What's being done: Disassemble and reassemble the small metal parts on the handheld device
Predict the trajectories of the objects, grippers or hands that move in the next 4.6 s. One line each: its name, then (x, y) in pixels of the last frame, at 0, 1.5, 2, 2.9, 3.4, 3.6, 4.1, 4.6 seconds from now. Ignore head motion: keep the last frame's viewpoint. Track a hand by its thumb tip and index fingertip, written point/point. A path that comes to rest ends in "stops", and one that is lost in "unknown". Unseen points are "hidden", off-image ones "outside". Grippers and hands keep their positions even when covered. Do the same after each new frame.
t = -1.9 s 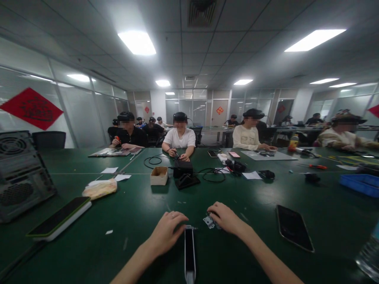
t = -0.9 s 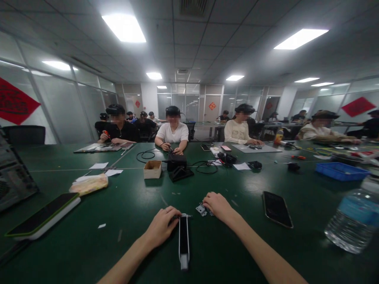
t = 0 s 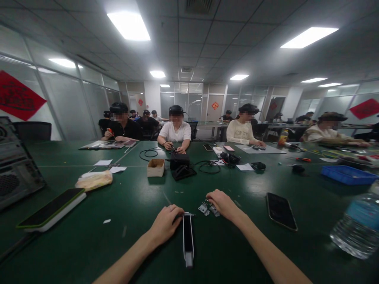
right hand: (210, 200)/(207, 199) (205, 204)/(202, 205) (199, 213)/(194, 213) (197, 216)/(192, 216) (196, 216)/(192, 215) (195, 217)/(191, 215) (193, 218)/(191, 215) (202, 206)/(199, 204)

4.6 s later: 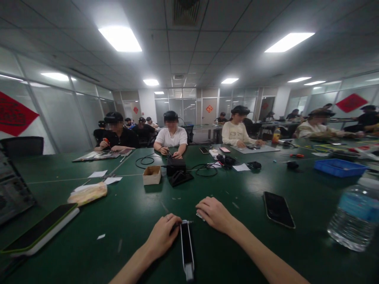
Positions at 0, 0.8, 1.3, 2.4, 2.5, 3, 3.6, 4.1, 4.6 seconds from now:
narrow metal bracket plate: hidden (213, 213) (215, 207) hidden hidden hidden (226, 208) stops
right hand: (199, 211)/(196, 209) (215, 214)/(217, 214) (214, 209)/(217, 207) (214, 210)/(210, 211) (214, 210)/(211, 210) (209, 209)/(208, 211) (196, 222)/(194, 222) (196, 224)/(192, 223) (194, 225)/(189, 221)

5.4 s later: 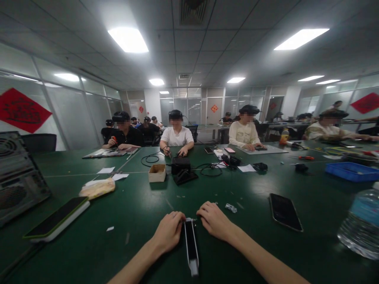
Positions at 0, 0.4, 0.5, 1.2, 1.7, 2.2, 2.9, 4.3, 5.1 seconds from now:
right hand: (203, 218)/(197, 217) (195, 225)/(194, 222) (196, 223)/(195, 223) (198, 218)/(194, 220) (198, 217)/(194, 219) (196, 221)/(195, 221) (196, 225)/(193, 218) (229, 204)/(228, 206) (228, 214)/(225, 215)

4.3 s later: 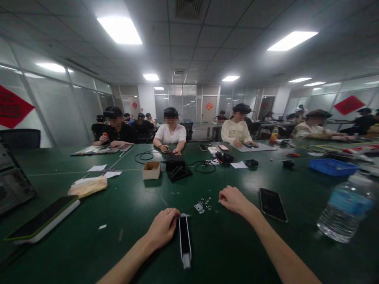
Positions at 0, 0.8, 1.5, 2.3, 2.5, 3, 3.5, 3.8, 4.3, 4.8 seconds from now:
right hand: (222, 200)/(221, 202) (221, 210)/(217, 211) (211, 203)/(207, 204) (195, 217)/(189, 216) (194, 217)/(188, 216) (193, 218)/(189, 217) (192, 219)/(190, 218) (192, 218)/(190, 219) (191, 219)/(188, 217) (190, 219)/(188, 216)

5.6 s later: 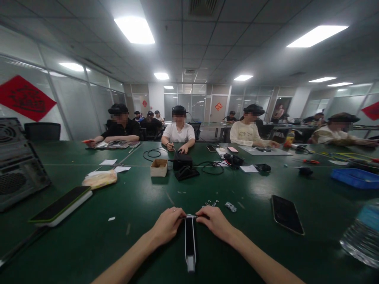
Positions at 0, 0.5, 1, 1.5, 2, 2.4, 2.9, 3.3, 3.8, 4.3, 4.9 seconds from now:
long metal device with black channel: (190, 241) (190, 241) (189, 242) (190, 242) (186, 242) (182, 246) (181, 247) (179, 249) (183, 246) (191, 247) (195, 246)
right hand: (198, 220)/(195, 218) (198, 220)/(195, 218) (198, 218)/(195, 219) (201, 217)/(195, 219) (199, 219)/(195, 221) (198, 223)/(195, 225) (199, 225)/(197, 227) (199, 226)/(199, 228) (199, 226)/(198, 228) (198, 225)/(197, 225) (199, 225)/(197, 223)

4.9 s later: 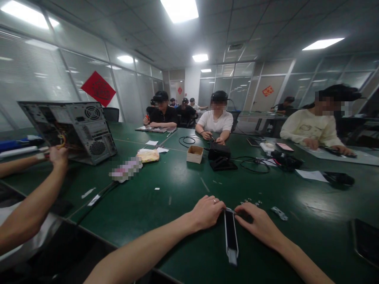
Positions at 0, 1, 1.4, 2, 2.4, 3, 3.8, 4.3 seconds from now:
long metal device with black channel: (231, 234) (227, 225) (226, 224) (226, 224) (227, 230) stops
left hand: (221, 210)/(224, 210) (218, 213)/(220, 210) (217, 213)/(220, 209) (217, 213)/(221, 210) (217, 211)/(222, 209) (218, 201)/(223, 200) (219, 210)/(226, 209) (223, 207)/(226, 205)
right hand: (237, 216)/(234, 214) (232, 210)/(230, 209) (233, 211)/(230, 210) (233, 210)/(229, 209) (233, 212)/(229, 211) (261, 202)/(256, 197) (256, 199)/(253, 200) (236, 208)/(231, 207)

